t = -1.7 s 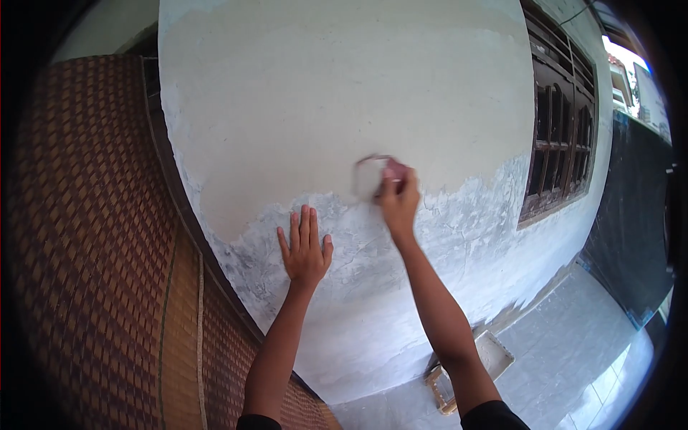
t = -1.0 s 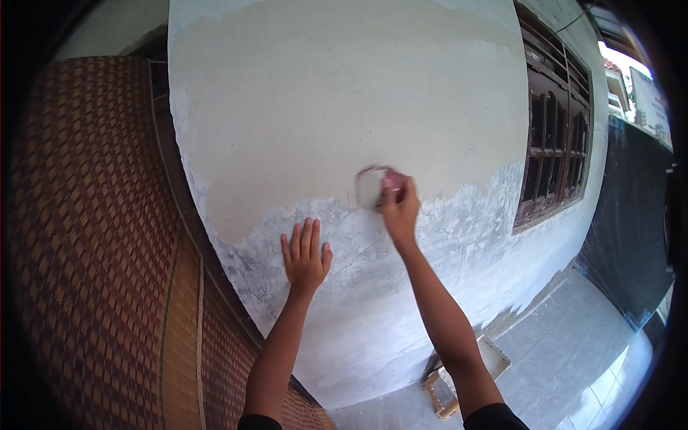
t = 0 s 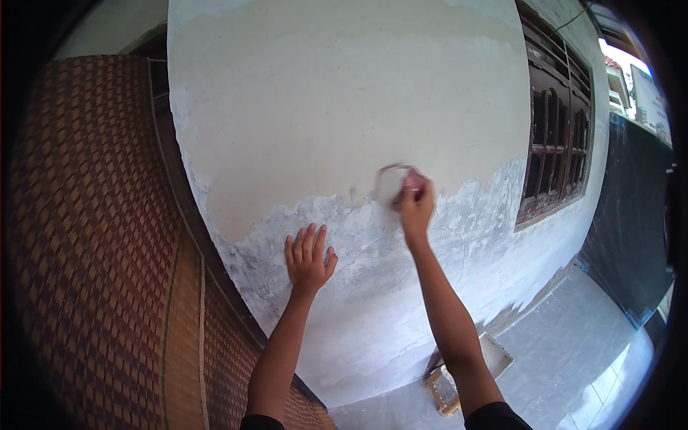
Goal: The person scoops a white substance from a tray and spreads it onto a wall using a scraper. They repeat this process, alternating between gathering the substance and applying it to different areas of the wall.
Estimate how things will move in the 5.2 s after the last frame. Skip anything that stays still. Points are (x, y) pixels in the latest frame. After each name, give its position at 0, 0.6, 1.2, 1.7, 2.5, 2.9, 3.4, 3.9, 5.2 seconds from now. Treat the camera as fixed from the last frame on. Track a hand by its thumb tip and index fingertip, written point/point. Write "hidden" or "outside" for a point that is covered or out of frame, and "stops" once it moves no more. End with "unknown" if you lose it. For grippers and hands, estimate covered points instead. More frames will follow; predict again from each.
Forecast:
red plastic scraper: (401, 187) (395, 179) (449, 241) (498, 340) (487, 362) (482, 364) (482, 372) (481, 377) (488, 371)
left hand: (328, 248)/(323, 229) (329, 252)/(320, 229) (370, 298)/(361, 281) (452, 361)/(448, 351) (454, 393)/(446, 390) stops
right hand: (404, 180)/(407, 180) (405, 173)/(407, 171) (460, 233)/(456, 233) (502, 333)/(503, 334) (489, 361)/(490, 358) (484, 363)/(484, 360) (485, 369)/(485, 368) (484, 374)/(484, 373) (485, 368)/(483, 369)

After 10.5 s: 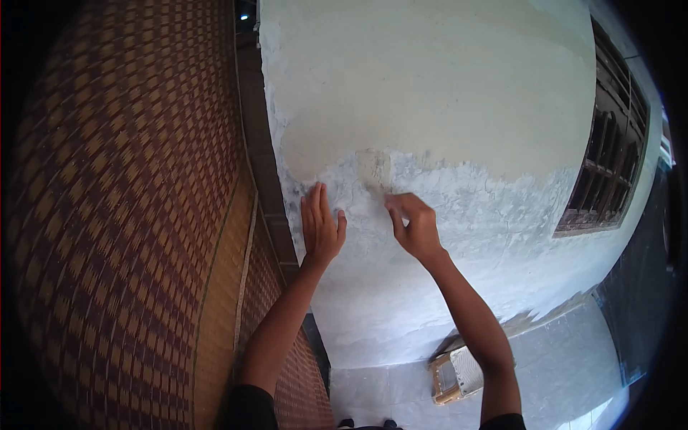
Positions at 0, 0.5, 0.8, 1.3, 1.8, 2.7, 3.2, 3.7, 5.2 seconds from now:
red plastic scraper: (387, 201) (402, 162) (398, 164) (393, 160) (417, 162) (385, 166) (414, 163) (378, 159) (411, 161)
right hand: (391, 205)/(391, 199) (407, 159)/(409, 155) (406, 162)/(408, 160) (404, 158)/(408, 158) (420, 160)/(424, 161) (394, 165)/(400, 164) (411, 160)/(414, 160) (387, 156)/(394, 157) (416, 158)/(421, 159)

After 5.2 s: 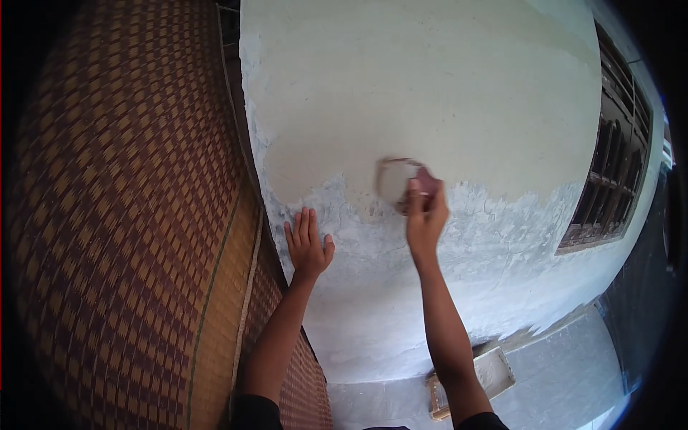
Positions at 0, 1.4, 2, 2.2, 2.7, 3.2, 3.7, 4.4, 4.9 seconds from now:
red plastic scraper: (405, 185) (380, 204) (382, 194) (410, 179) (378, 204) (404, 189) (384, 199) (409, 177) (387, 180)
right hand: (411, 182)/(416, 183) (394, 200)/(398, 193) (397, 191)/(398, 183) (408, 180)/(410, 174) (391, 205)/(392, 197) (405, 191)/(407, 186) (395, 198)/(396, 191) (408, 174)/(414, 175) (406, 178)/(410, 179)

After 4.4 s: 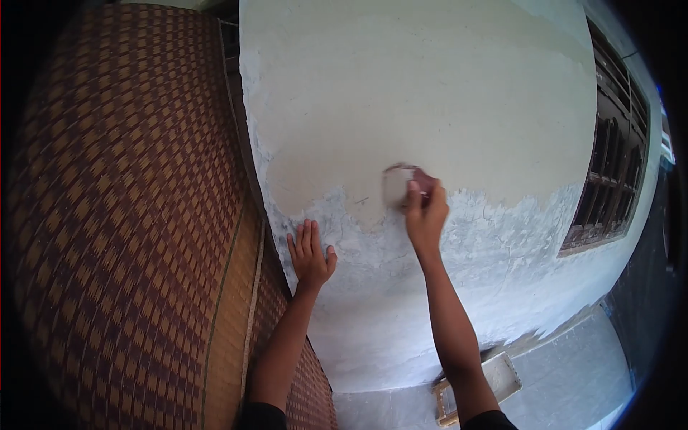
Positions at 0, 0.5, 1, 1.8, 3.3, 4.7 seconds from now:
red plastic scraper: (407, 187) (386, 190) (433, 194) (393, 196) (441, 194) (377, 187)
right hand: (407, 184)/(413, 185) (404, 188)/(409, 189) (429, 189)/(432, 190) (410, 194)/(415, 191) (440, 188)/(442, 190) (393, 182)/(396, 182)

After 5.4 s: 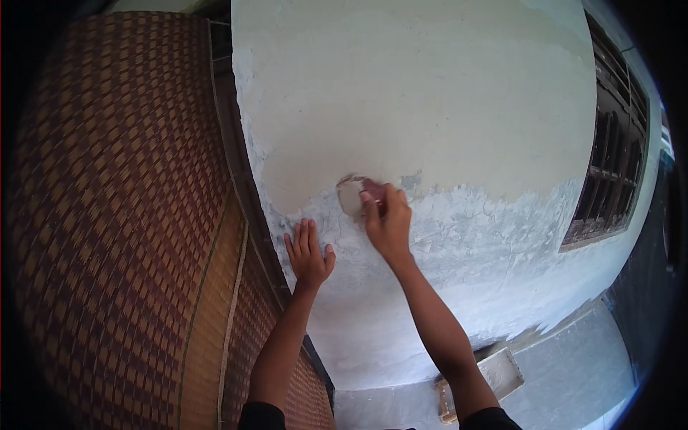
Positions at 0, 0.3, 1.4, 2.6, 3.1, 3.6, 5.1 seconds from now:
red plastic scraper: (361, 197) (371, 199) (440, 194) (496, 296) (530, 337) (506, 370) (473, 377)
right hand: (377, 192)/(384, 190) (389, 196)/(396, 194) (437, 188)/(440, 187) (505, 291)/(502, 287) (536, 333)/(533, 333) (509, 368)/(511, 368) (475, 377)/(475, 376)

